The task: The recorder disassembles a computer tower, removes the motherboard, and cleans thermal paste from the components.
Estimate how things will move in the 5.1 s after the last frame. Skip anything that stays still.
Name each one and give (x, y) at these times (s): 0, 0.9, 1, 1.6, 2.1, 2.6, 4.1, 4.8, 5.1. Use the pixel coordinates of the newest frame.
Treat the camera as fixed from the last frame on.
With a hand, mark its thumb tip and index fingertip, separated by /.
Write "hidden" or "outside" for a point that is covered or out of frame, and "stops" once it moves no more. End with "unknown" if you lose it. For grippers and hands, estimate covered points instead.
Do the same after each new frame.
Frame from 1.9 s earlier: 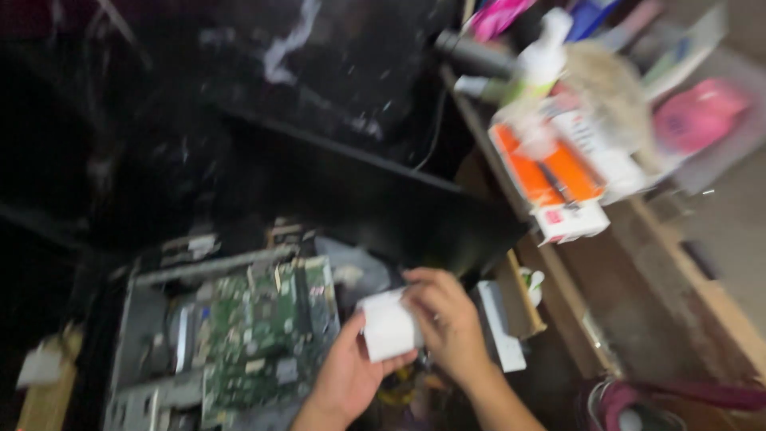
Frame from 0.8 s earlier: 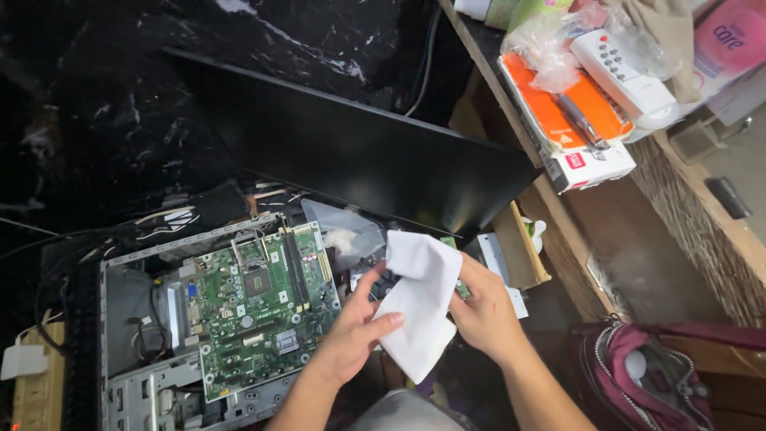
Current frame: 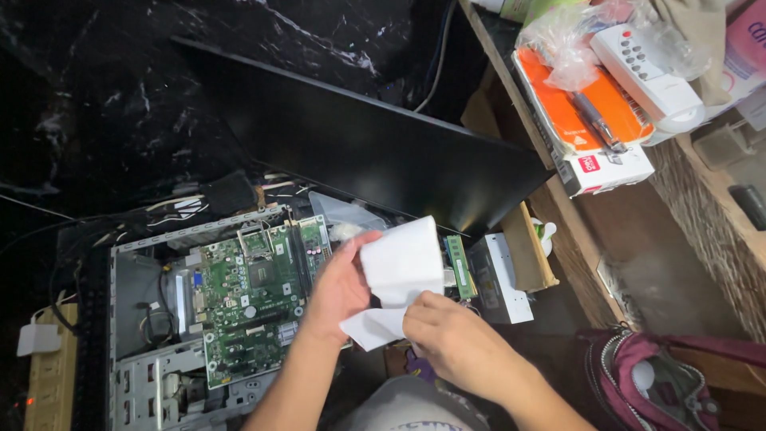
folded white tissue wad: (401, 263) (418, 308) (426, 305) (381, 303) (581, 49) (534, 95) stops
small white tissue sheet: hidden hidden hidden (471, 245) (474, 252) (473, 254) (264, 337) (284, 341) (311, 332)
left hand: (355, 251)/(379, 239) (393, 305)/(379, 251) (405, 315)/(383, 253) (380, 302)/(362, 242) (566, 67)/(599, 17) (417, 225)/(411, 205) (251, 345)/(249, 324) (242, 374)/(233, 356) (270, 372)/(274, 348)
right hand: (421, 348)/(402, 326) (459, 323)/(438, 284) (472, 296)/(446, 272) (492, 247)/(476, 236) (492, 258)/(481, 243) (473, 295)/(462, 249) (288, 331)/(286, 323) (306, 356)/(301, 346) (322, 344)/(314, 328)

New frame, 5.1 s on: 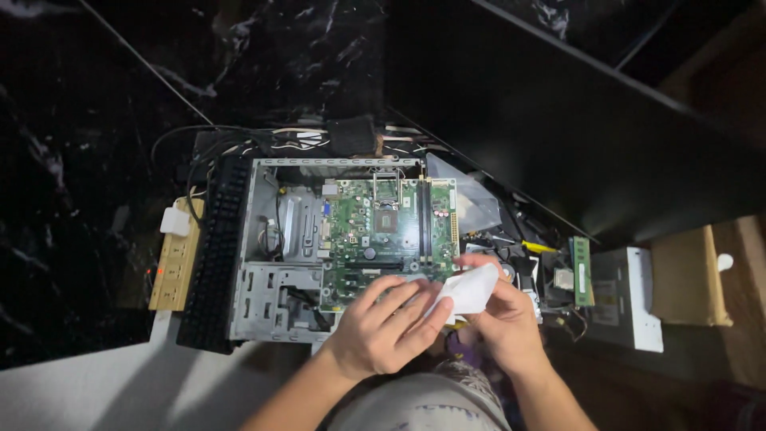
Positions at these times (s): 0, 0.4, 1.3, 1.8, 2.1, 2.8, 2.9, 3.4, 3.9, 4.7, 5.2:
small white tissue sheet: (467, 291) (495, 269) (509, 339) (523, 340) (515, 344) (482, 284) (469, 268) (410, 289) (407, 340) (390, 284) (460, 281)
left hand: (432, 319)/(446, 298) (491, 346)/(462, 337) (509, 353)/(511, 340) (512, 371)/(517, 349) (501, 365)/(498, 324) (502, 350)/(489, 313) (474, 314)/(461, 282) (402, 302)/(379, 273) (402, 326)/(403, 316) (379, 299)/(392, 285) (413, 276)/(420, 264)
right hand: (461, 305)/(456, 287) (503, 299)/(498, 286) (520, 346)/(514, 337) (535, 374)/(524, 347) (528, 371)/(524, 351) (499, 308)/(485, 290) (486, 292)/(469, 273) (414, 313)/(407, 284) (413, 334)/(416, 315) (401, 287)/(396, 265) (480, 288)/(479, 271)

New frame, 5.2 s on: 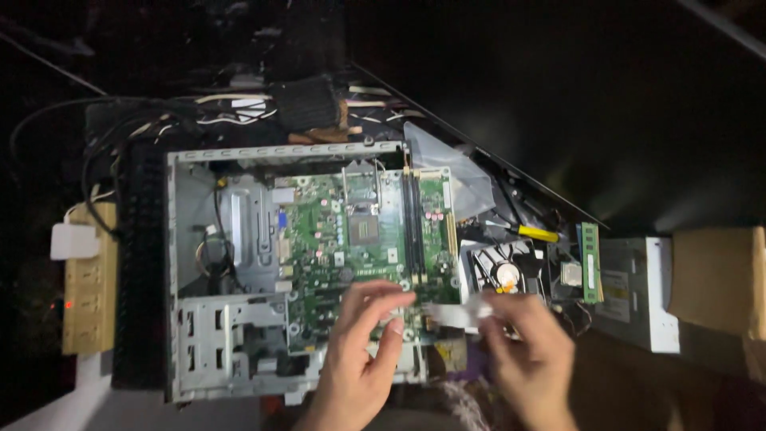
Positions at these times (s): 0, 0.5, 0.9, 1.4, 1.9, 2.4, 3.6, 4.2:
small white tissue sheet: (461, 315) (482, 268) (465, 260) (448, 203) (404, 282) (379, 234) (477, 279) (468, 229)
green motherboard: (369, 257) (369, 257) (369, 257) (369, 257) (369, 257) (369, 257) (369, 257) (370, 209)
left hand: (407, 325)/(414, 308) (433, 290)/(418, 244) (428, 283)/(412, 249) (437, 291)/(416, 251) (405, 291)/(389, 260) (397, 316)/(370, 286) (445, 351)/(418, 283) (353, 251)/(346, 217)
right hand: (484, 322)/(484, 305) (501, 287)/(498, 268) (491, 282)/(472, 258) (464, 205)/(452, 192) (420, 282)/(407, 268) (395, 240)/(389, 232) (479, 279)/(473, 272) (471, 232)/(460, 225)

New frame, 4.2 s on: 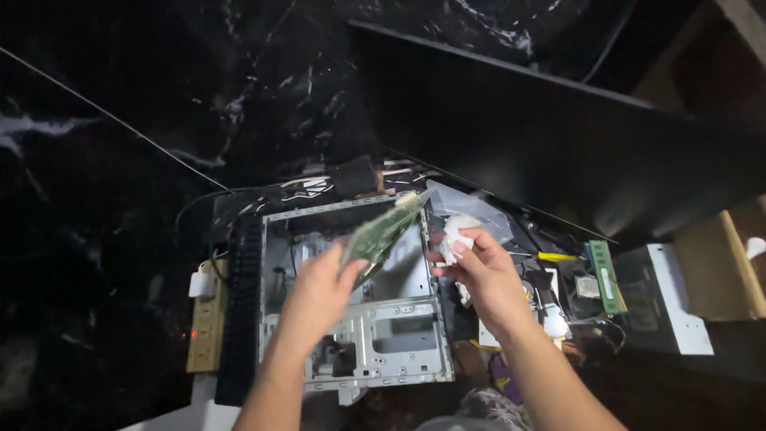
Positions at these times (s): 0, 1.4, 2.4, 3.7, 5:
small white tissue sheet: (455, 241) (383, 260) (384, 307) (438, 266) (408, 268)
green motherboard: (383, 236) (358, 290) (368, 279) (342, 265) (354, 258)
left hand: (361, 261)/(357, 237) (323, 294)/(320, 279) (338, 292)/(334, 275) (279, 292)/(286, 273) (316, 288)/(313, 272)
right hand: (457, 243)/(449, 239) (395, 261)/(392, 252) (391, 294)/(383, 292) (431, 279)/(433, 264) (409, 293)/(398, 269)

